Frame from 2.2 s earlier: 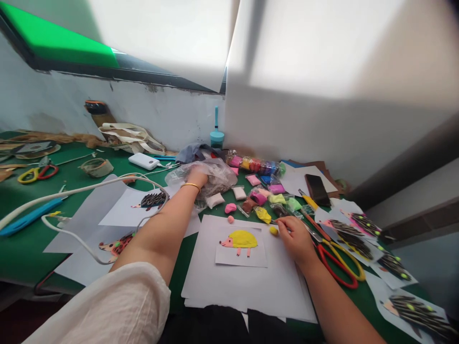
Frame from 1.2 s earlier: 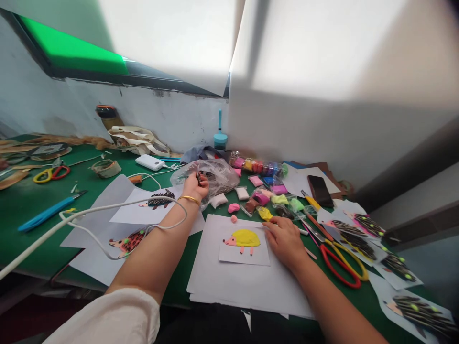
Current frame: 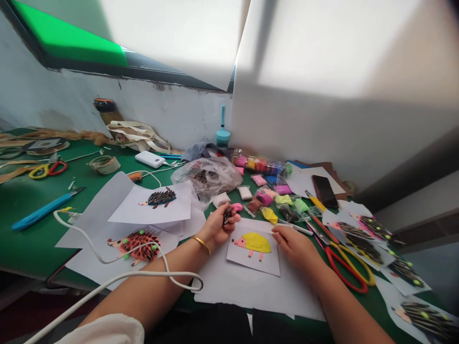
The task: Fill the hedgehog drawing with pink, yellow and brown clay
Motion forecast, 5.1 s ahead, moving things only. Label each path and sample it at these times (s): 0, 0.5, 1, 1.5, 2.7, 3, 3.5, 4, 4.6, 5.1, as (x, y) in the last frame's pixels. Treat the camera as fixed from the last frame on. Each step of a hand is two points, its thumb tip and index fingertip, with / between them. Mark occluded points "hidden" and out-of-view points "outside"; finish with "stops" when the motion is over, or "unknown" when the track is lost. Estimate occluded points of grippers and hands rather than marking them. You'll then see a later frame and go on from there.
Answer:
handful of sunflower seeds: (227, 215) (240, 233) (228, 214) (229, 217) stops
left hand: (230, 203)/(231, 209) (249, 219)/(247, 231) (232, 202)/(231, 212) (234, 202)/(232, 213) stops
right hand: (275, 234)/(271, 234) (247, 222)/(245, 222) (257, 228)/(251, 223) (250, 233)/(247, 236) stops

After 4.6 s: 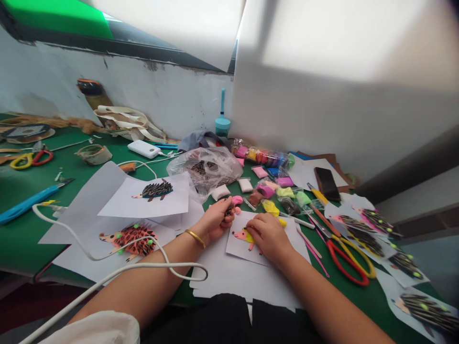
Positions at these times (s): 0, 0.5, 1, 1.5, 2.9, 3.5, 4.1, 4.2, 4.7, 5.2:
handful of sunflower seeds: (229, 211) (229, 212) (229, 212) (229, 211) (243, 232) (242, 244) (232, 217) stops
single sunflower seed: hidden hidden hidden hidden hidden hidden (259, 223) (257, 223) (251, 234) (251, 233)
left hand: (235, 196)/(233, 206) (236, 196)/(232, 206) (235, 196)/(232, 207) (236, 197)/(232, 207) (251, 211)/(249, 227) (256, 221)/(251, 245) (237, 198)/(238, 213) stops
right hand: (249, 226)/(247, 229) (251, 228)/(246, 231) (247, 227)/(245, 232) (255, 229)/(245, 221) (250, 226)/(248, 223) (253, 225)/(244, 220) (261, 222)/(255, 220) (260, 223)/(254, 218) (256, 233)/(252, 237) (257, 235)/(251, 235)

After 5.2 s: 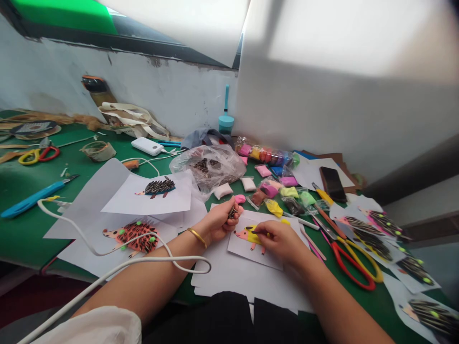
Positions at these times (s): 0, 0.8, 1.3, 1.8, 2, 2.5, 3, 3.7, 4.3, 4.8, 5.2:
handful of sunflower seeds: (233, 212) (233, 211) (233, 211) (233, 212) (233, 212) (233, 212) (233, 212) (233, 212) (233, 212) (234, 215) (243, 229)
left hand: (237, 196)/(238, 210) (238, 196)/(238, 209) (238, 196)/(238, 210) (238, 196)/(238, 210) (238, 196)/(238, 210) (238, 196)/(238, 209) (238, 196)/(238, 210) (238, 196)/(238, 210) (237, 196)/(239, 210) (239, 197)/(242, 212) (251, 208)/(252, 226)
right hand: (260, 234)/(253, 234) (255, 232)/(253, 238) (255, 232)/(252, 237) (253, 232)/(250, 238) (253, 232)/(250, 237) (255, 233)/(251, 237) (258, 232)/(258, 233) (254, 232)/(250, 236) (254, 231)/(252, 235) (258, 226)/(255, 222) (254, 231)/(248, 224)

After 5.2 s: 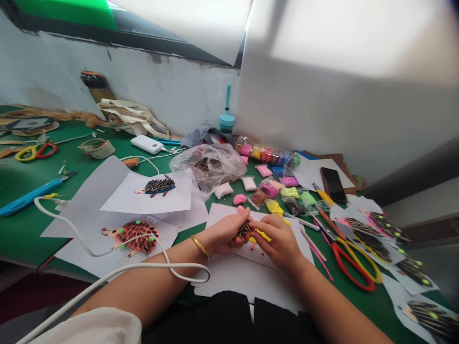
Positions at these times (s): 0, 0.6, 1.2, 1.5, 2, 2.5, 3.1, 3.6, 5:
handful of sunflower seeds: (244, 229) (246, 233) (237, 218) (235, 216) (235, 216) (235, 216) (235, 216) (236, 217) hidden
single sunflower seed: hidden (258, 224) (257, 231) (254, 239) (252, 236) stops
left hand: (252, 208)/(252, 226) (257, 219)/(252, 231) (247, 206)/(244, 214) (242, 199)/(243, 211) stops
right hand: (254, 232)/(249, 225) (265, 225)/(263, 229) (261, 231)/(256, 232) (259, 239)/(253, 241) (256, 237)/(252, 244) (256, 238)/(252, 243) (257, 238)/(252, 243) (264, 233)/(260, 229) (246, 225)/(242, 227)

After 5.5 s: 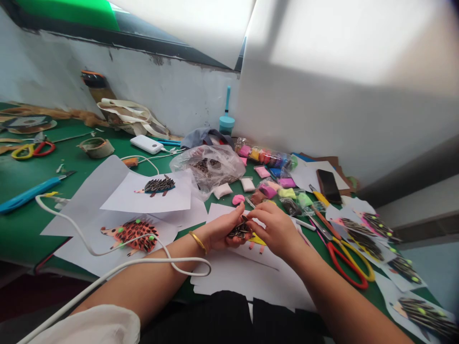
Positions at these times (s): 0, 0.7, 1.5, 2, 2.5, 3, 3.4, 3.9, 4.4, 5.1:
handful of sunflower seeds: (240, 229) (240, 233) (230, 211) stops
left hand: (246, 203)/(250, 229) (250, 208)/(253, 233) (231, 196)/(238, 205) (230, 195)/(238, 205) (233, 199)/(239, 206) stops
right hand: (251, 220)/(248, 220) (247, 231)/(248, 236) (257, 242)/(250, 241) (257, 242)/(253, 245) (256, 242)/(252, 247) (256, 242)/(251, 246) (256, 242)/(252, 246) stops

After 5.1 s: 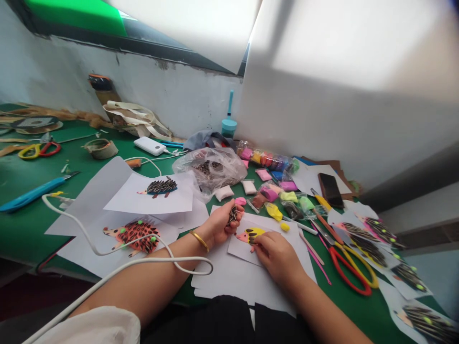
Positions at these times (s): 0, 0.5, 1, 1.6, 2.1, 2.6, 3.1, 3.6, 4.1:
handful of sunflower seeds: (234, 214) (239, 224) (241, 230) (238, 225) (240, 229) (231, 213) stops
single sunflower seed: hidden hidden hidden hidden (247, 222) (257, 225) (253, 227) stops
left hand: (236, 200)/(241, 209) (244, 202)/(252, 221) (248, 208)/(253, 227) (246, 211)/(250, 224) (248, 211)/(254, 228) (235, 203)/(239, 206) stops
right hand: (257, 244)/(255, 245) (261, 225)/(254, 223) (250, 219)/(249, 223) (251, 215)/(246, 216) (257, 223)/(252, 226) (261, 224)/(255, 221) (259, 227)/(254, 227) stops

